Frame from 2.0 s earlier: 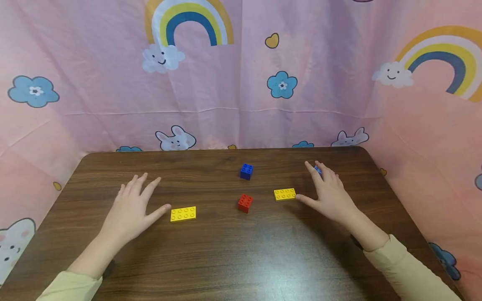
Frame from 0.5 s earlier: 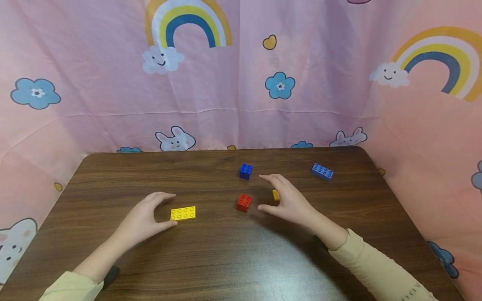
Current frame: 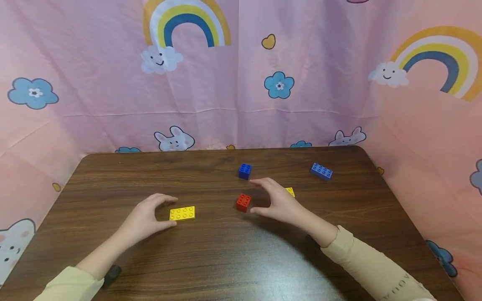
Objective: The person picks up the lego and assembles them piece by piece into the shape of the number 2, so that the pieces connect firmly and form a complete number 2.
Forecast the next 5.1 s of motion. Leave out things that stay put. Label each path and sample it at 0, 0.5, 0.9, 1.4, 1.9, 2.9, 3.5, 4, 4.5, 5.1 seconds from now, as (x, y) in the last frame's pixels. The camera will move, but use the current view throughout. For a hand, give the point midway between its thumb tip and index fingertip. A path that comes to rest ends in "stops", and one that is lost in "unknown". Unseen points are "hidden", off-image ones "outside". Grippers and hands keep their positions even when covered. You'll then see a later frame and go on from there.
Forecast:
yellow flat 2x4 lego plate: (182, 213) (182, 213) (183, 213) (186, 213) (190, 213) (208, 211) (221, 209) (233, 208) (239, 208) (241, 211)
red 2x2 lego brick: (243, 202) (243, 202) (243, 202) (243, 202) (243, 200) (249, 188) (249, 185) (246, 187) (243, 194) (238, 201)
left hand: (171, 211) (170, 213) (171, 214) (173, 214) (177, 214) (195, 212) (208, 210) (220, 209) (227, 208) (227, 209)
right hand: (243, 195) (238, 199) (236, 202) (236, 203) (237, 202) (242, 190) (242, 186) (239, 188) (237, 194) (232, 201)

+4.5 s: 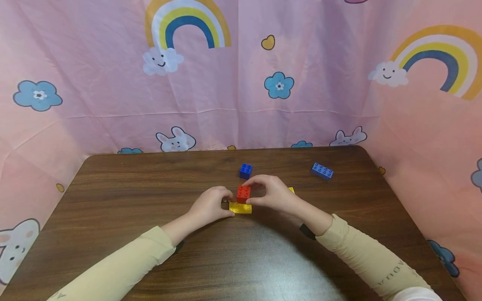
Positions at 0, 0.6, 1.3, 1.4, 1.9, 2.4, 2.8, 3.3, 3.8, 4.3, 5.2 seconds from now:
red 2x2 lego brick: (243, 194) (239, 200) (237, 203) stops
right hand: (237, 194) (233, 201) (231, 203) (230, 203) (230, 204) (230, 204) stops

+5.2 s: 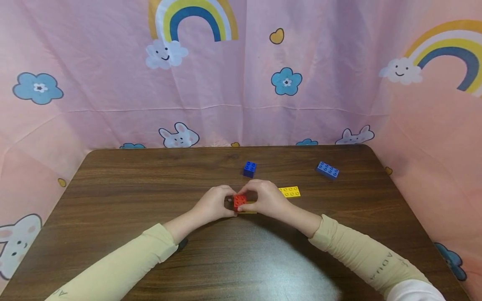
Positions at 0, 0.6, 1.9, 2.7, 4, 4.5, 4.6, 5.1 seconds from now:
right hand: (230, 203) (232, 203) (236, 199) (259, 178) (298, 158) (310, 157) (312, 157) (318, 159)

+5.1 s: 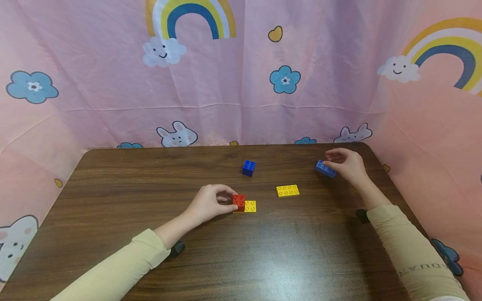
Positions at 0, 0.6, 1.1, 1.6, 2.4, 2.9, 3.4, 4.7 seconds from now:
light blue 2x4 lego brick: (326, 169) (326, 169) (326, 169) (326, 168) (326, 168) (324, 169) (322, 168) (310, 167)
right hand: (317, 158) (320, 160) (319, 162) (318, 165) (318, 166) (316, 166) (313, 166) (299, 165)

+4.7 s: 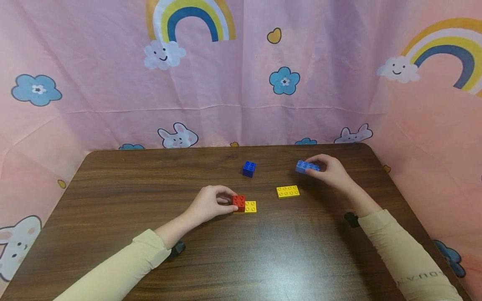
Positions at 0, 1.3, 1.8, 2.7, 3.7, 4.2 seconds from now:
light blue 2x4 lego brick: (308, 168) (282, 180) (272, 186) (262, 192) (254, 197) (251, 198)
right hand: (299, 166) (272, 179) (262, 185) (252, 191) (243, 197) (240, 198)

